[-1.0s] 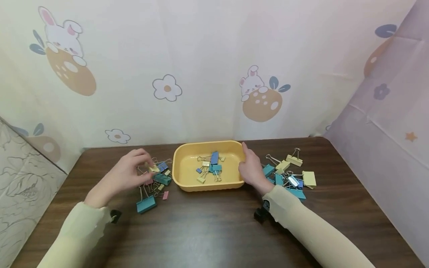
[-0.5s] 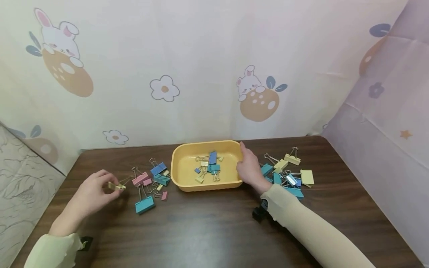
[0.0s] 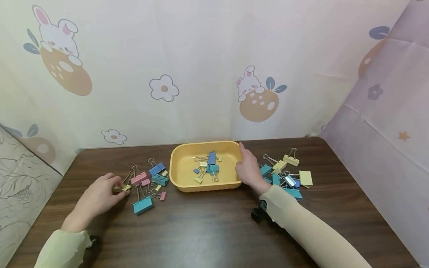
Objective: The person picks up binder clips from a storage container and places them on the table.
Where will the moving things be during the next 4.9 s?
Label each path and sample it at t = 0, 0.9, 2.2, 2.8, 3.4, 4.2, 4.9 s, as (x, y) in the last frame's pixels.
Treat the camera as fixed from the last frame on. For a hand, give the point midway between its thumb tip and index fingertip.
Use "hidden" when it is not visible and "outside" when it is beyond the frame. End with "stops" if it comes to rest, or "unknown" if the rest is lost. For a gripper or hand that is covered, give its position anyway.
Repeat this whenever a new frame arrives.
small yellow binder clip: (198, 180) (198, 180) hidden (178, 170) (150, 192) stops
left hand: (130, 194) (182, 171) (207, 178) (188, 176) (156, 195) (157, 194) (198, 173)

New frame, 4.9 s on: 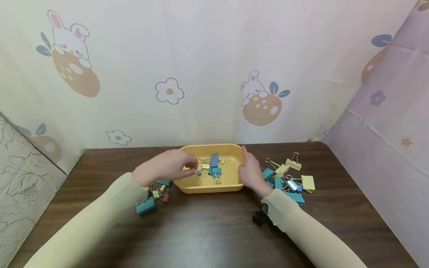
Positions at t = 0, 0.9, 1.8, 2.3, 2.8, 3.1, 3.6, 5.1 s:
medium teal binder clip: (217, 170) (218, 173) (221, 176) (228, 178) (226, 174) (222, 167) (196, 170) (160, 193)
left hand: (201, 174) (224, 173) (224, 175) (235, 178) (231, 175) (227, 171) (203, 175) (163, 191)

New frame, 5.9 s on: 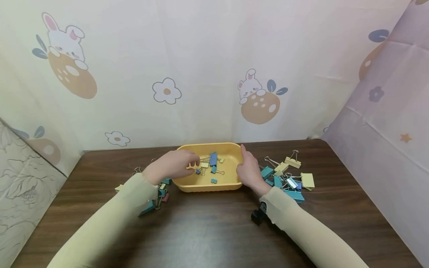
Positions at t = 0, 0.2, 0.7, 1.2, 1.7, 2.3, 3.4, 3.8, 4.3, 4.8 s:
small blue binder clip: (198, 171) (198, 171) (199, 169) (198, 170) (198, 169) (198, 169) (149, 180) (140, 191) stops
left hand: (202, 170) (206, 171) (210, 174) (207, 172) (205, 172) (206, 169) (155, 182) (147, 194) (148, 184) (186, 172)

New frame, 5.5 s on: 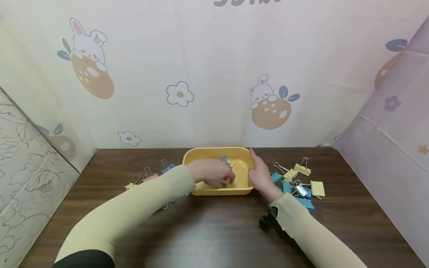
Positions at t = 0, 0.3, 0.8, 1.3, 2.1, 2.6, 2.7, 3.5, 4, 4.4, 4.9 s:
small teal binder clip: (223, 185) (225, 184) hidden hidden hidden hidden hidden (194, 187) (189, 179) (168, 176) (161, 174)
left hand: (232, 186) (232, 186) (229, 186) (225, 186) (219, 187) (216, 189) (216, 188) (210, 189) (196, 182) (175, 178) (168, 174)

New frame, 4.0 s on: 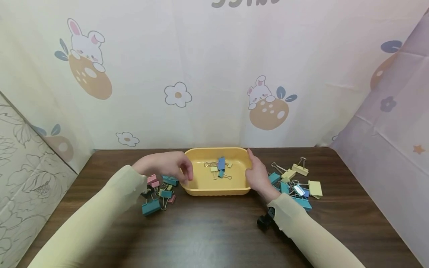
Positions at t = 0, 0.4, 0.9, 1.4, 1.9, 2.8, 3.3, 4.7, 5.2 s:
small teal binder clip: (187, 179) (166, 176) (159, 174) (159, 174) hidden hidden hidden hidden hidden
left hand: (194, 182) (173, 179) (166, 174) (167, 169) (193, 163) (222, 169) (222, 170) (214, 169) (220, 163)

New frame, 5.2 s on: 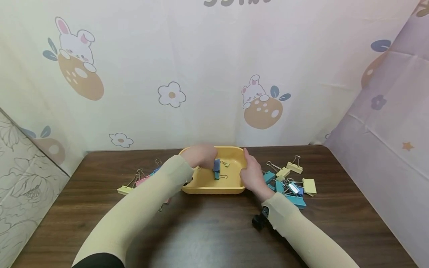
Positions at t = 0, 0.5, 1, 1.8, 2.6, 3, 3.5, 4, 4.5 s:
left hand: (215, 163) (196, 164) (157, 171) (163, 180) (196, 167) (219, 165) (225, 172) (223, 172) (227, 167)

